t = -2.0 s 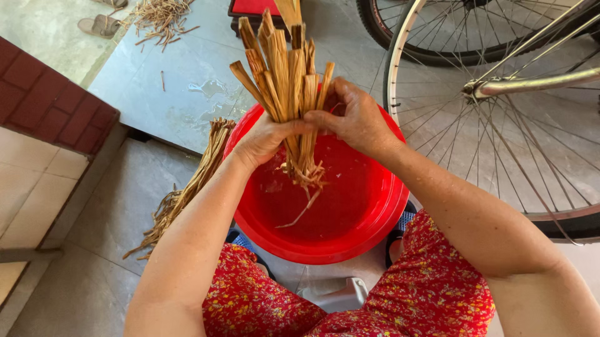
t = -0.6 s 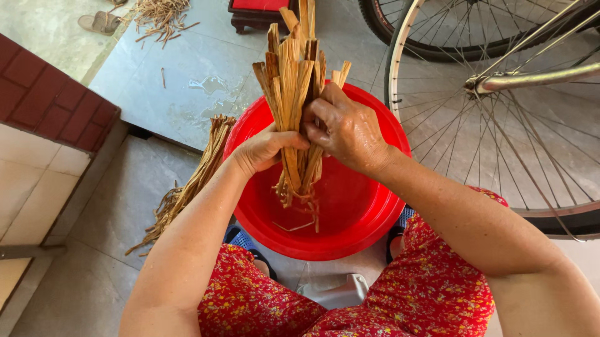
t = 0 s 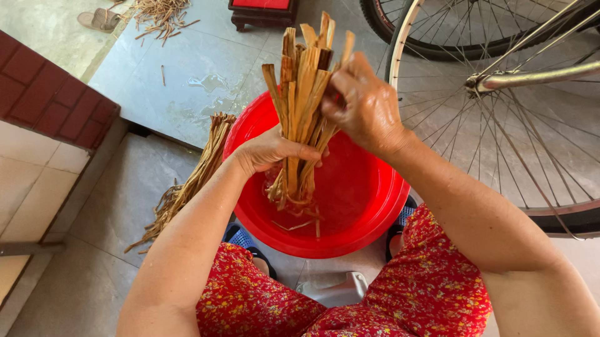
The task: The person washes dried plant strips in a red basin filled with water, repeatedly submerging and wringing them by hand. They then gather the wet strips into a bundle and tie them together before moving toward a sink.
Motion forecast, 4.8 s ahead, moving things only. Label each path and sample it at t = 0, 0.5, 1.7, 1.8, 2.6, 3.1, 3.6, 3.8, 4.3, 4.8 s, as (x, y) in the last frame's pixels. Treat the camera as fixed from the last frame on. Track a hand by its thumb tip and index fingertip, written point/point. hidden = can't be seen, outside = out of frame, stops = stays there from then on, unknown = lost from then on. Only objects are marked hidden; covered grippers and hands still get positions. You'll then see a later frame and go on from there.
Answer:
small bunch of dried plant strips: (298, 124) (283, 115) (281, 125) (292, 129) (305, 127) (297, 129) (283, 111) (306, 108) (313, 108) (314, 101)
left hand: (315, 155)/(324, 136) (298, 144)/(306, 129) (300, 148)/(314, 122) (310, 150)/(320, 128) (325, 148)/(329, 139) (323, 148)/(320, 142) (294, 122)/(278, 105) (321, 129)/(290, 85) (324, 126)/(291, 73) (316, 127)/(285, 68)
right hand: (325, 98)/(328, 84) (360, 51)/(366, 63) (327, 102)/(325, 100) (314, 109)/(310, 101) (311, 116)/(306, 100) (312, 113)/(314, 95) (306, 108)/(325, 59) (309, 102)/(306, 83) (313, 104)/(308, 80) (318, 89)/(317, 69)

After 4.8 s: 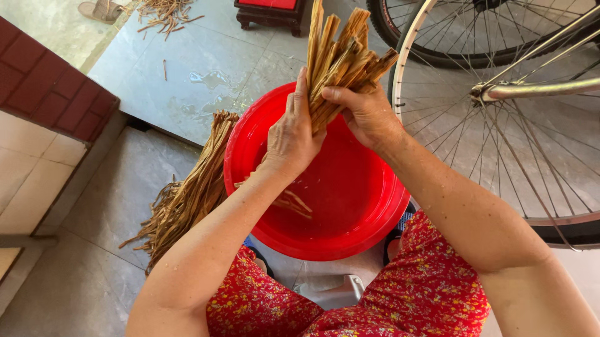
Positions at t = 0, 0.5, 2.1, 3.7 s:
small bunch of dried plant strips: (322, 105) (325, 116) hidden (338, 105)
left hand: (321, 131)/(294, 70) (319, 146)/(309, 81) (319, 141)/(308, 127) (235, 119)/(238, 110)
right hand: (327, 93)/(326, 73) (361, 74)/(351, 37) unknown

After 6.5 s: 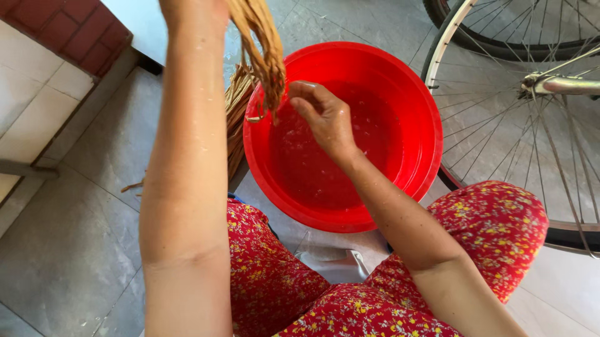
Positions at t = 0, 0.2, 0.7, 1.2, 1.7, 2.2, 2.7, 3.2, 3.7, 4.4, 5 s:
small bunch of dried plant strips: (255, 28) (277, 29) (243, 44) (110, 52) (105, 69) (106, 76) (112, 84) (89, 97) (211, 136) hidden hidden
large bundle of dried plant strips: (236, 117) (236, 117) (236, 117) (236, 117) (236, 117) (236, 117) (236, 117) (236, 117) (236, 117) (201, 101) (211, 121)
red plastic basin: (342, 137) (342, 137) (342, 137) (342, 137) (336, 137) (335, 129) (336, 103) (337, 74) (336, 81) stops
single dried plant strip: hidden hidden (297, 131) (268, 164) (279, 198) (279, 191) (278, 155) (269, 94) (281, 81) (289, 164) (276, 191)
left hand: outside outside outside (63, 14)/(71, 10) (38, 25)/(51, 17) (79, 31)/(92, 34) (121, 35)/(121, 40) (112, 92)/(99, 85) (233, 132)/(215, 119) (235, 134)/(212, 119) (241, 134)/(245, 138)
right hand: (298, 101)/(297, 88) (280, 90)/(284, 78) (297, 120)/(297, 124) (300, 184)/(300, 173) (305, 229)/(294, 203) (308, 219)/(294, 194) (302, 183)/(291, 159) (280, 127)/(278, 110) (288, 91)/(284, 96) (273, 173)/(271, 173) (259, 154)/(253, 158)

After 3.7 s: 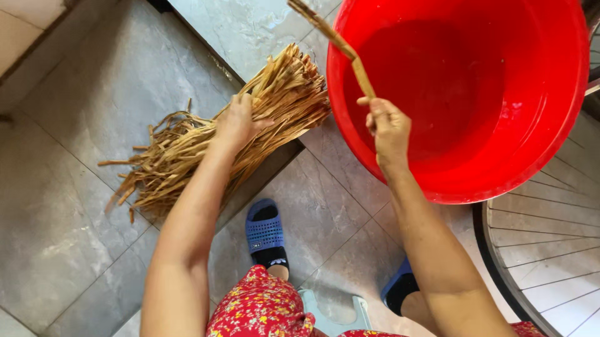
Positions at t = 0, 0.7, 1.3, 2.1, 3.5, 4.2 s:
large bundle of dried plant strips: (230, 140) (242, 130) (249, 136) (274, 216) (308, 185) (339, 195)
single dried plant strip: (361, 75) (326, 156) (304, 185) (390, 238) (401, 258) (401, 258)
left hand: (270, 122)/(248, 96) (270, 114)/(240, 78) (277, 114)/(278, 110) (329, 215)/(315, 204) (342, 169)/(351, 156) (361, 184)/(354, 182)
right hand: (371, 100)/(359, 100) (305, 168)/(302, 163) (292, 135)/(283, 135) (322, 226)/(302, 217) (352, 245)/(353, 237) (384, 227)/(376, 220)

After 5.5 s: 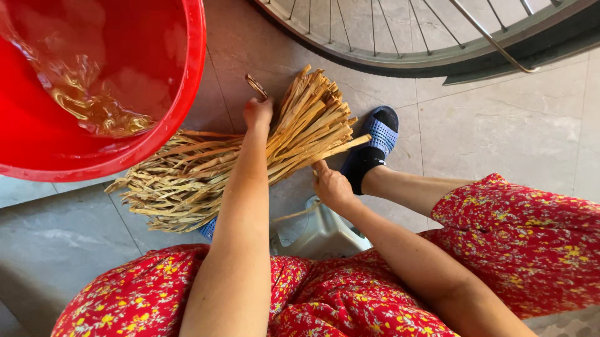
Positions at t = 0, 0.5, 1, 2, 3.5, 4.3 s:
large bundle of dried plant strips: (248, 154) (239, 151) (237, 161) (242, 164) (238, 167) (229, 168)
single dried plant strip: (281, 140) (295, 130) (287, 124) (298, 139) (298, 144) (295, 158)
left hand: (270, 100)/(263, 104) (285, 97)/(280, 99) (287, 116)/(285, 112) (293, 134)/(292, 130) (299, 143)/(292, 134) (297, 142)/(289, 137)
right hand: (315, 179)/(316, 170) (308, 153)/(300, 146) (291, 129)/(295, 128) (309, 133)/(299, 113) (297, 140)/(297, 130) (289, 131)/(285, 128)

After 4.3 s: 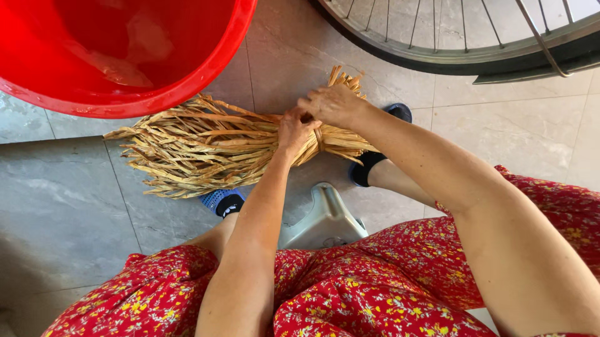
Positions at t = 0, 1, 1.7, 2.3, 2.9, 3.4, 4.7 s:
single dried plant strip: (319, 136) (320, 134) (320, 140) (319, 135) (315, 128) (317, 123) (320, 124)
left hand: (320, 122)/(313, 116) (323, 123)/(320, 118) (326, 125)/(313, 114) (318, 121)/(320, 115) (310, 120)/(311, 117) (306, 124)/(310, 115) (320, 150)/(319, 95)
right hand: (316, 110)/(312, 106) (326, 111)/(332, 104) (316, 111)/(322, 109) (331, 128)/(334, 118) (323, 126)/(326, 120) (322, 126)/(323, 119) (370, 136)/(374, 132)

